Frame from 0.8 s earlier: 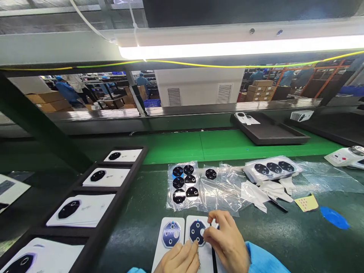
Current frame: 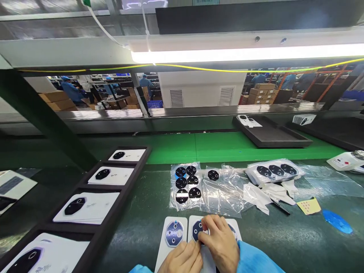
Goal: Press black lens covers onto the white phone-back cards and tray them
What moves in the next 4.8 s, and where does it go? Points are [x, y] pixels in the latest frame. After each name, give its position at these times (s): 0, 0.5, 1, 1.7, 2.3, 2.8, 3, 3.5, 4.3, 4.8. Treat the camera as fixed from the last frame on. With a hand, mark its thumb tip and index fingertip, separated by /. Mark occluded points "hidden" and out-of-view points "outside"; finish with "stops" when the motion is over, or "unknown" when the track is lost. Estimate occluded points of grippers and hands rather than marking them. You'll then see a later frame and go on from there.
left hand: [199, 256]/[201, 253] [200, 257]/[200, 253] [200, 255]/[200, 253] [191, 247]/[194, 242] [194, 246]/[196, 243] [193, 246]/[197, 243] [191, 248]/[196, 245] [192, 248]/[198, 243] [192, 240]/[196, 246] [190, 243]/[192, 246]
right hand: [199, 223]/[202, 237] [197, 221]/[202, 236] [205, 216]/[203, 223] [209, 220]/[208, 226] [206, 221]/[204, 224] [198, 218]/[195, 231] [200, 215]/[196, 227] [196, 216]/[196, 229] [214, 203]/[211, 209] [213, 206]/[210, 212]

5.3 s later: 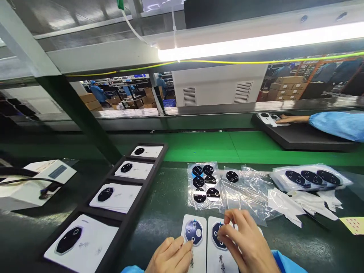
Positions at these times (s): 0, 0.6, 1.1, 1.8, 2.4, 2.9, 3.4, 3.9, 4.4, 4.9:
left hand: [189, 256]/[192, 254] [188, 255]/[189, 255] [187, 252]/[190, 252] [187, 254]/[191, 252] [188, 254]/[191, 252] [188, 257]/[190, 255] [187, 257]/[191, 255] [181, 245]/[187, 246] [181, 243]/[187, 245] [182, 247]/[187, 243]
right hand: [224, 228]/[222, 238] [202, 228]/[199, 236] [202, 228]/[198, 236] [190, 223]/[192, 238] [188, 225]/[192, 239] [186, 227]/[192, 238] [196, 218]/[196, 230] [202, 215]/[204, 223] [200, 218]/[199, 224] [190, 219]/[188, 229]

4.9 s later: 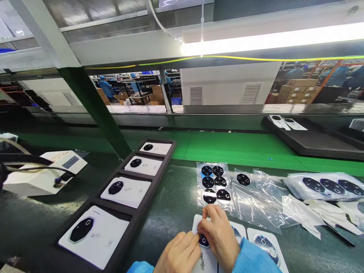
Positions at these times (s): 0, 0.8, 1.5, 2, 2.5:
left hand: [197, 248]/[200, 244] [196, 249]/[201, 245] [196, 249]/[201, 246] [196, 246]/[201, 251] [195, 240]/[200, 247]
right hand: [201, 220]/[199, 230] [198, 215]/[201, 231] [197, 214]/[200, 228] [230, 201]/[227, 210] [309, 197]/[292, 212]

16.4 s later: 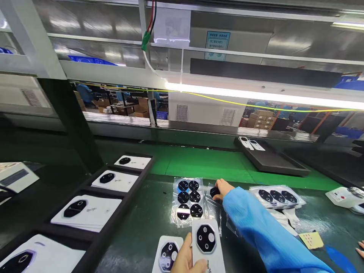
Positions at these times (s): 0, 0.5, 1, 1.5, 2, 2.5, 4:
white phone-back card: hidden [209, 242] [210, 244] [211, 243] [210, 245] hidden [220, 236]
black lens cover: [215, 193] [215, 193] [214, 194] [213, 195] [212, 194] [218, 191] [232, 217]
right hand: [210, 190]/[211, 186] [212, 196]/[211, 187] [213, 198]/[211, 188] [213, 200]/[207, 187] [213, 200]/[207, 186] [217, 196]/[214, 185] [233, 214]/[230, 207]

